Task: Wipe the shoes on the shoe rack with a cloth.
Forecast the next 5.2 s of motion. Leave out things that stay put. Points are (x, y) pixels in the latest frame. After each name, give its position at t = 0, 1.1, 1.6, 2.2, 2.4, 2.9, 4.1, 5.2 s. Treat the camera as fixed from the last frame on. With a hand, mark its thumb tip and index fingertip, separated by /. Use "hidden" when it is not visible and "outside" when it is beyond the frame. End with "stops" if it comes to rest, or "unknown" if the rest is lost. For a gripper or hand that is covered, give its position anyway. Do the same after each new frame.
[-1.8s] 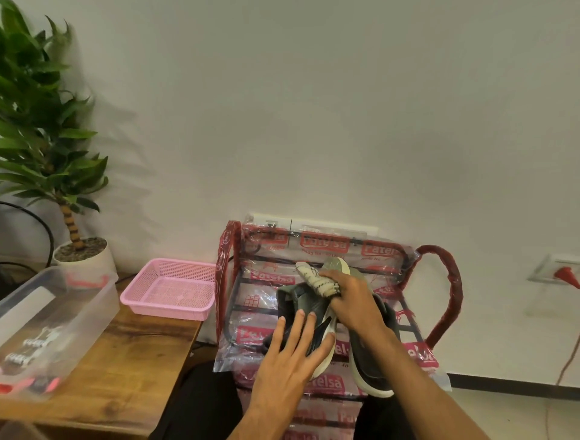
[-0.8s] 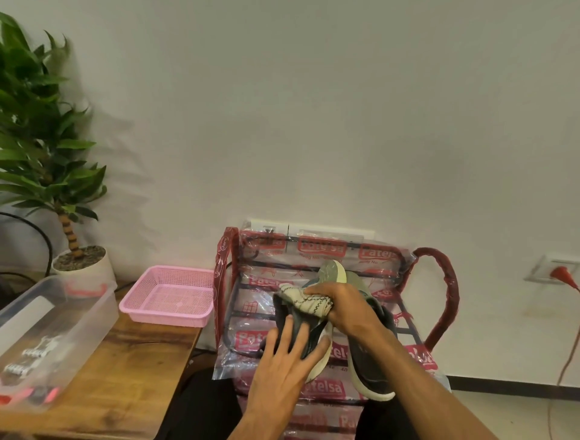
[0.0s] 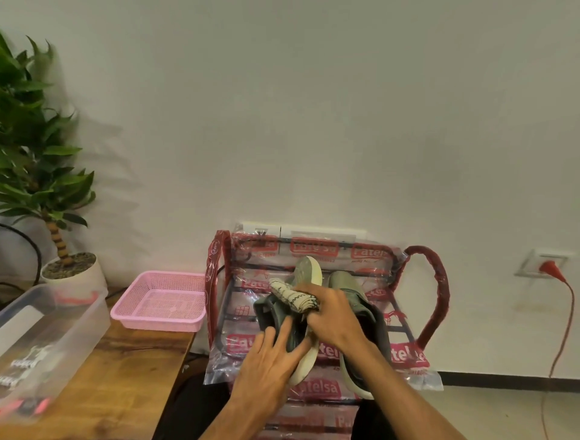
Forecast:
white checked cloth: (294, 297) (323, 284) (306, 294) (317, 304) (316, 306) (324, 273) (286, 290) (282, 288)
grey-green sneaker with white sole: (292, 325) (292, 322) (285, 328) (292, 336) (289, 339) (282, 333) (279, 351) (276, 353)
left hand: (285, 408)/(312, 337) (257, 408)/(303, 353) (276, 412)/(297, 381) (310, 327)/(297, 281) (303, 331)/(298, 284) (302, 345)/(292, 304) (270, 327)/(284, 319) (265, 363)/(275, 339)
right hand: (313, 315)/(291, 286) (330, 292)/(319, 276) (317, 317)/(303, 286) (320, 327)/(309, 299) (313, 324)/(305, 309) (328, 290)/(320, 271) (296, 303)/(286, 296) (295, 300)/(279, 289)

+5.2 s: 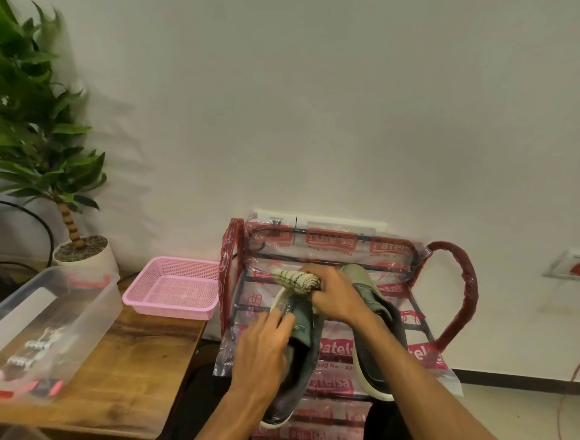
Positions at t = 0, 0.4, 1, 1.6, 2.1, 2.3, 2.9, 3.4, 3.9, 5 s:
white checked cloth: (299, 281) (312, 269) (313, 289) (304, 294) (297, 294) (294, 291) (318, 280) (309, 286) (303, 287) (303, 288)
grey-green sneaker with white sole: (293, 349) (284, 329) (275, 326) stops
left hand: (281, 359)/(292, 335) (288, 320)/(298, 320) (285, 334)/(292, 318) (288, 330)/(293, 323) (285, 329)/(291, 325) (279, 326)/(286, 320) (286, 359)/(288, 321) (280, 348)/(282, 315) (288, 345)/(286, 321) (285, 338)/(283, 323)
right hand: (312, 295)/(296, 282) (329, 285)/(310, 259) (314, 297)/(301, 282) (318, 312)/(301, 294) (311, 308)/(296, 290) (301, 307)/(292, 292) (317, 293)/(314, 275) (314, 304)/(304, 282) (304, 298)/(296, 278) (315, 300)/(305, 282)

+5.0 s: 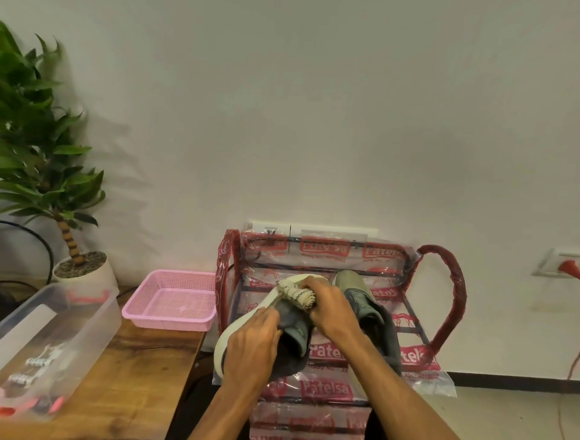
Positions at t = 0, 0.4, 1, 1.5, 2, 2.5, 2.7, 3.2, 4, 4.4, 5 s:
white checked cloth: (297, 295) (325, 264) (275, 298) (282, 299) (311, 269) (300, 301) (298, 302) (294, 306) (287, 301) (293, 302) (311, 285)
grey-green sneaker with white sole: (273, 331) (274, 331) (271, 333) (271, 334) (272, 335) (273, 336) (272, 335) (273, 337) (271, 339) (265, 349) (253, 345)
left hand: (281, 344)/(279, 328) (284, 357)/(283, 328) (279, 344)/(282, 323) (280, 349)/(282, 329) (278, 360)/(285, 327) (275, 344)/(282, 320) (277, 343)/(284, 317) (278, 350)/(285, 325) (271, 340)/(284, 315) (269, 320)/(279, 293) (249, 323)/(259, 281)
right hand: (310, 305)/(299, 288) (330, 278)/(329, 261) (294, 314)/(277, 305) (295, 308)/(282, 298) (317, 287)/(314, 262) (319, 328)/(299, 303) (320, 316)/(294, 292) (310, 322)/(286, 306) (306, 318)/(284, 287) (311, 318)/(289, 289) (316, 300)/(307, 296)

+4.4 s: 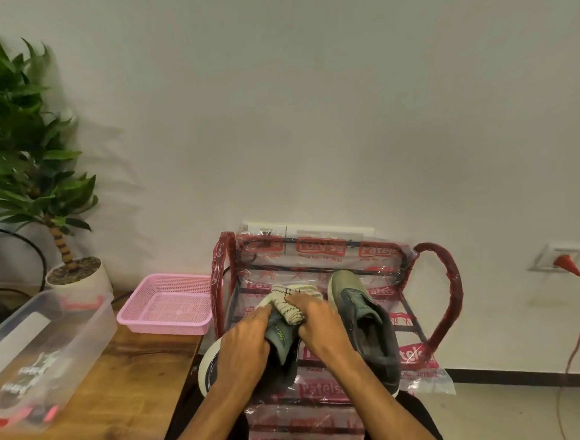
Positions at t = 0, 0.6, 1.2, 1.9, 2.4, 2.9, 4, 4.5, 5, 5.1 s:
white checked cloth: (290, 304) (308, 286) (287, 283) (271, 292) (287, 274) (276, 294) (290, 303) (312, 279) (290, 299) (304, 294)
grey-green sneaker with white sole: (262, 352) (250, 349) (254, 345) (254, 350) (256, 347) (255, 349) (252, 350) (257, 348) (253, 352) (253, 352)
left hand: (265, 323)/(275, 295) (246, 326)/(255, 284) (271, 330)/(288, 308) (278, 328)/(292, 314) (279, 328)/(293, 315) (273, 337)/(288, 319) (274, 319)/(278, 327) (264, 322)/(283, 319) (268, 323)/(284, 323) (267, 326)/(283, 325)
right hand: (308, 319)/(286, 291) (313, 302)/(304, 298) (301, 300)/(285, 274) (288, 299)/(270, 282) (305, 283)/(291, 263) (286, 311)/(274, 299) (304, 343)/(292, 306) (318, 296)/(310, 291) (301, 309)/(291, 310) (314, 298)/(304, 297)

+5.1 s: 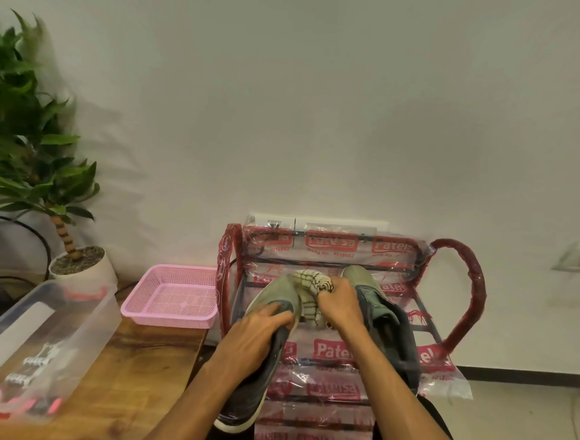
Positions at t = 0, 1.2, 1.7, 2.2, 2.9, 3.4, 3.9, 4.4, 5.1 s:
white checked cloth: (314, 290) (297, 295) (301, 283) (294, 292) (290, 295) (307, 290) (299, 297) (300, 300) (308, 292)
grey-green sneaker with white sole: (260, 352) (268, 352) (268, 354) (270, 352) (268, 353) (273, 350) stops
left hand: (274, 324)/(291, 324) (291, 334)/(301, 333) (296, 338)/(304, 335) (295, 340)/(305, 337) (294, 336)/(304, 337) (293, 334)/(306, 336) (294, 334)/(306, 335) (292, 332)/(308, 329) (291, 329)/(308, 326)
right hand: (324, 295)/(313, 294) (311, 300)/(297, 279) (304, 301)/(287, 284) (307, 297)/(291, 284) (300, 309)/(285, 300) (317, 300)/(304, 291) (310, 306)/(296, 294) (312, 310)/(295, 295) (320, 304)/(308, 288)

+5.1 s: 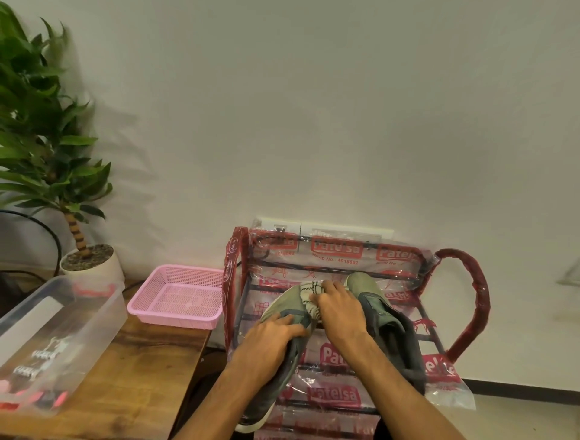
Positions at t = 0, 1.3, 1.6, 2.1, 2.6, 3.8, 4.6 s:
white checked cloth: (312, 297) (307, 307) (308, 306) (297, 313) (316, 314) (316, 297) (299, 309)
grey-green sneaker with white sole: (276, 355) (271, 354) (270, 355) (275, 354) (275, 353) (291, 331) (281, 338)
left hand: (295, 333)/(311, 330) (281, 326)/(301, 301) (262, 328)/(264, 317) (265, 317)/(268, 305) (266, 331)/(267, 313) (286, 318)/(293, 301) (272, 341)/(275, 324)
right hand: (324, 309)/(312, 292) (323, 314)/(313, 301) (327, 315)/(310, 298) (317, 323)/(291, 301) (333, 328)/(316, 304) (322, 307)/(304, 293) (310, 323)/(290, 302)

